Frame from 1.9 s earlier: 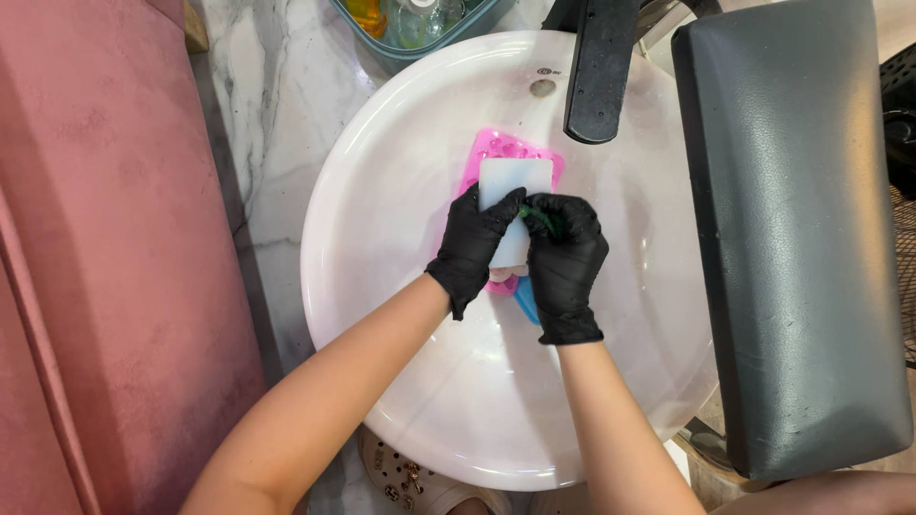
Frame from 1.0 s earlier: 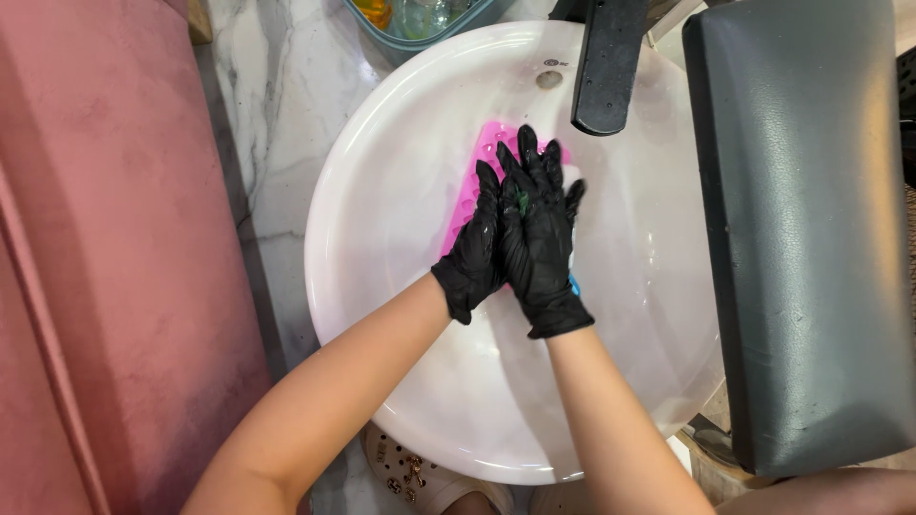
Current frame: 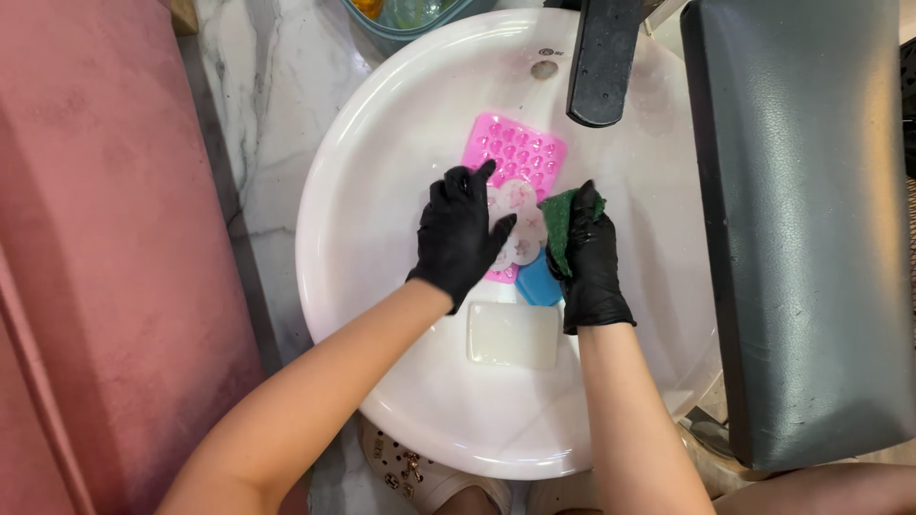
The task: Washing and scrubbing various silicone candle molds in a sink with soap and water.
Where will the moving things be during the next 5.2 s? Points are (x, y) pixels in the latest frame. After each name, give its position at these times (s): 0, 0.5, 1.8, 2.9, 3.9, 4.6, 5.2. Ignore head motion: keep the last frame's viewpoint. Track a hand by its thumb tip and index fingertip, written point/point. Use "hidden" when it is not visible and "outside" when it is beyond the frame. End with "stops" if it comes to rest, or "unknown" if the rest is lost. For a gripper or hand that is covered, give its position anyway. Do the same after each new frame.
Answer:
white flower-shaped silicone mold: (512, 225) (522, 225) (491, 183) (468, 188) (484, 200) stops
green scouring pad: (564, 226) (621, 216) (478, 224) (500, 139) (532, 191) (538, 173) (552, 170)
yellow dish soap bottle: (368, 7) (368, 7) (368, 7) (368, 7) outside outside (376, 197)
left hand: (519, 223)/(496, 181) (523, 214)/(503, 196) (456, 141)/(500, 132) (459, 128)/(511, 134) outside (476, 20)/outside (438, 225)/(421, 191)
right hand: (584, 187)/(560, 214) (651, 184)/(629, 200) (493, 225)/(480, 174) (493, 160)/(490, 135) (549, 154)/(517, 160) (585, 152)/(558, 137) (609, 131)/(541, 118)

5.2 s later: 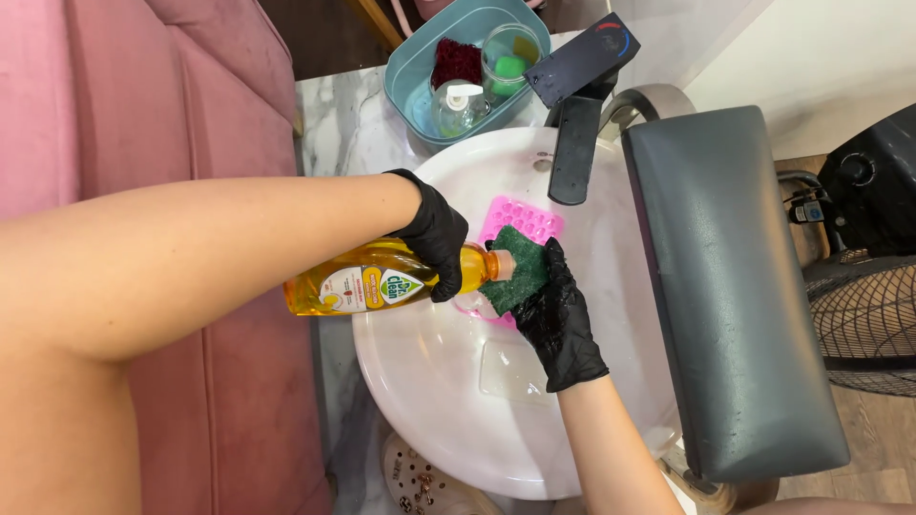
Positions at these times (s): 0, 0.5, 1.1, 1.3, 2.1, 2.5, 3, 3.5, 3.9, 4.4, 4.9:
white flower-shaped silicone mold: (474, 299) (474, 299) (474, 299) (474, 299) (474, 299) (474, 299) (493, 294) (473, 294) (490, 288) (494, 275) (504, 288)
green scouring pad: (517, 269) (517, 271) (518, 270) (519, 283) (563, 275) (549, 270) (551, 281) (490, 281) (517, 277) (570, 265) (550, 243)
yellow dish soap bottle: (389, 278) (385, 280) (377, 277) (390, 230) (391, 84) (408, 171) stops
left hand: (432, 302)/(424, 280) (429, 302)/(429, 283) (417, 295)/(409, 269) (422, 228)/(408, 199) (402, 59)/(373, 48) (465, 201)/(430, 172) (502, 306)/(484, 270) (479, 270)/(500, 259) (484, 270)/(505, 269) (471, 260)/(498, 253) (498, 290)/(500, 263)
right hand: (551, 244)/(508, 235) (550, 246)/(511, 238) (553, 245)/(514, 236) (555, 252)/(513, 244) (561, 256)/(543, 252) (547, 263)/(539, 261) (555, 260)/(543, 273) (489, 279)/(492, 248) (500, 273)/(504, 245) (562, 259)/(554, 244) (540, 244)/(529, 239)

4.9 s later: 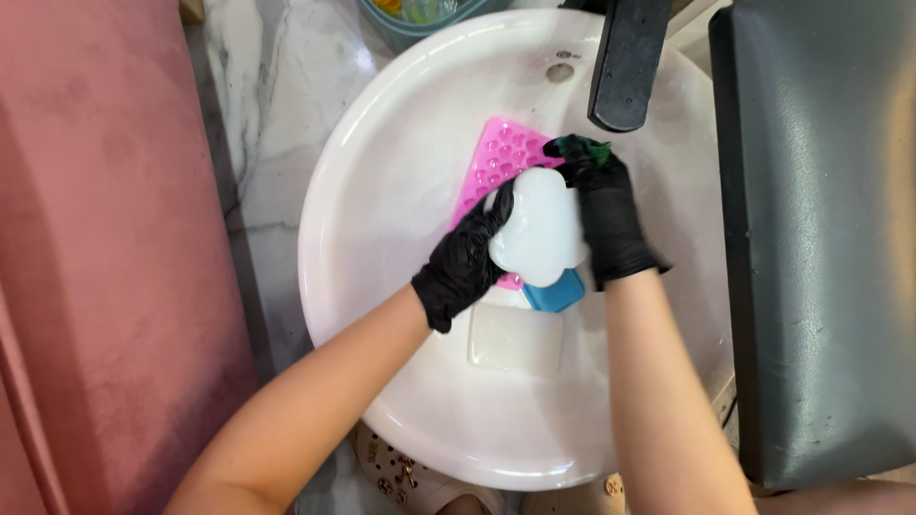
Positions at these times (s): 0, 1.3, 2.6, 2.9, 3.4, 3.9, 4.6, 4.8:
white flower-shaped silicone mold: (537, 226) (503, 198) (481, 216) (488, 195) (490, 195) (488, 193) (483, 183) (487, 199)
green scouring pad: (591, 152) hidden (515, 219) (537, 196) (520, 226) (493, 261) (531, 242) (522, 209)
left hand: (520, 222)/(523, 182) (497, 159)/(546, 136) (494, 180)/(535, 168) (470, 158)/(532, 152) (491, 165)/(533, 150) (500, 190)/(522, 136) (467, 157)/(519, 126) (472, 178)/(519, 151)
right hand: (577, 153)/(561, 144) (506, 204)/(503, 196) (523, 211)/(521, 205) (544, 205)/(539, 187) (531, 211)/(520, 198) (507, 235)/(496, 226) (535, 223)/(522, 215) (528, 225)/(525, 218)

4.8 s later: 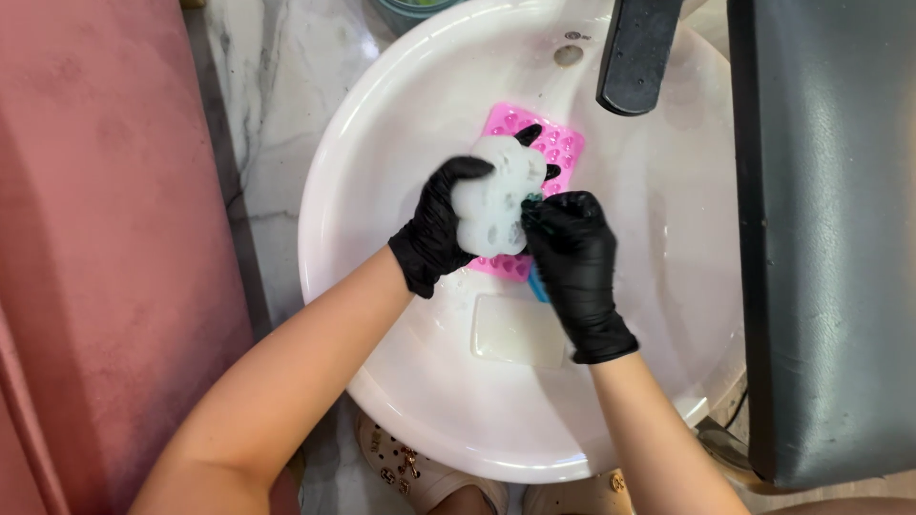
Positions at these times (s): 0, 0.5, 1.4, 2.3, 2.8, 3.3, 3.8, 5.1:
white flower-shaped silicone mold: (498, 196) (588, 292) stops
small blue square mold: (538, 283) (538, 283) (636, 208) (620, 191) (600, 202) (612, 211) (607, 226) (624, 214)
green scouring pad: (532, 206) (650, 220) (599, 196) (574, 188) (566, 206) (558, 222) (571, 209) (651, 214)
left hand: (482, 175)/(529, 148) (518, 220)/(511, 208) (564, 130)/(616, 140) (551, 137)/(608, 145) (566, 186)/(581, 166) (562, 160)/(603, 164) (548, 165)/(592, 166) (573, 211)/(578, 188)
right hand: (538, 222)/(536, 215) (609, 232)/(591, 237) (605, 204)/(610, 178) (570, 189)/(570, 169) (574, 209)/(571, 200) (555, 219)/(556, 211) (566, 212)/(574, 201) (661, 177)/(656, 175)

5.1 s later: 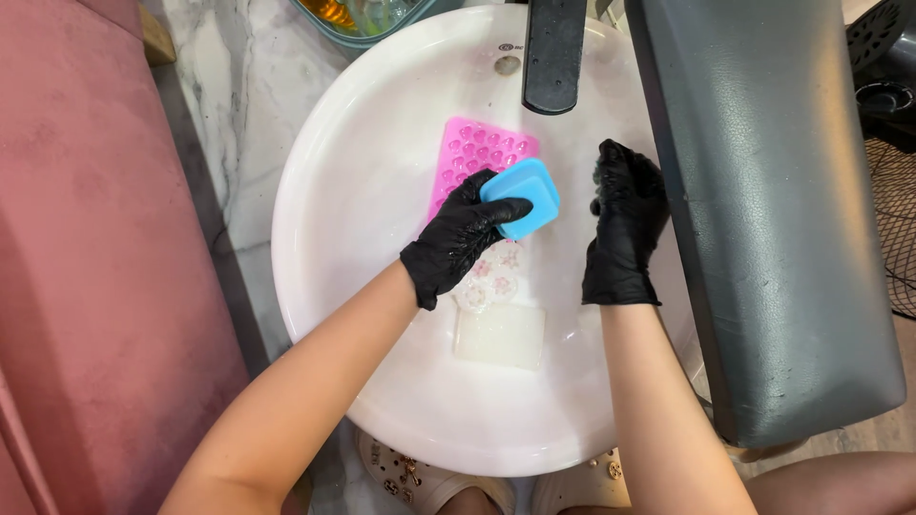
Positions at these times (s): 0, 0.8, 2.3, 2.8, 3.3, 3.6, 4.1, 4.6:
small blue square mold: (521, 197) (535, 199) (516, 191) (504, 204) (484, 185) (503, 172) (476, 174) (488, 168)
green scouring pad: (598, 193) (550, 165) (539, 207) (522, 185) (525, 221) (555, 221) (512, 212) (502, 166)
left hand: (521, 203)/(525, 181) (538, 207)/(538, 176) (503, 186)/(505, 130) (511, 182)/(503, 143) (482, 162)/(473, 132) (466, 141)/(473, 121) (475, 155)/(487, 152) (509, 200)/(514, 161)
right hand: (600, 156)/(597, 156) (567, 136)/(578, 135) (555, 177)/(553, 168) (522, 167)/(526, 156) (542, 195)/(535, 178) (560, 195)/(553, 176) (511, 190)/(520, 179) (511, 161)/(520, 143)

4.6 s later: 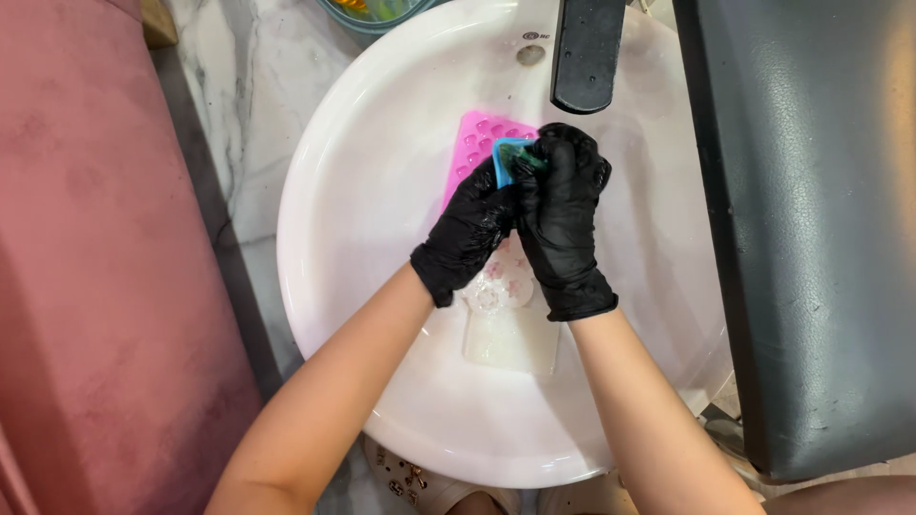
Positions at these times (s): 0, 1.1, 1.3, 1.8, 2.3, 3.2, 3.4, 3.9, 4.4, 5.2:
small blue square mold: (512, 163) (590, 197) (556, 230) (551, 313) stops
pink heart-pattern silicone mold: (477, 160) (494, 179) (497, 178) (515, 173) (504, 128) (522, 226) (516, 247) (515, 210) (518, 177) (480, 147)
green scouring pad: (525, 159) (579, 225) (588, 236) (588, 200) (646, 145) (517, 205) (531, 242) (591, 184) (548, 156) (606, 161)
left hand: (531, 195)/(537, 154) (499, 195)/(470, 173) (463, 183)/(437, 159) (512, 180)/(488, 160) (483, 154)/(500, 106) (504, 224)/(479, 162) (511, 238)/(491, 164) (493, 189)/(487, 179) (458, 187)/(460, 183) (456, 159)/(440, 135)
right hand: (535, 154)/(546, 135) (620, 157)/(612, 178) (595, 195)/(575, 193) (583, 190)/(576, 177) (657, 139)/(663, 108) (510, 208)/(507, 206) (536, 241)/(536, 245) (598, 165)/(603, 155) (532, 164)/(537, 160) (629, 136)/(629, 148)

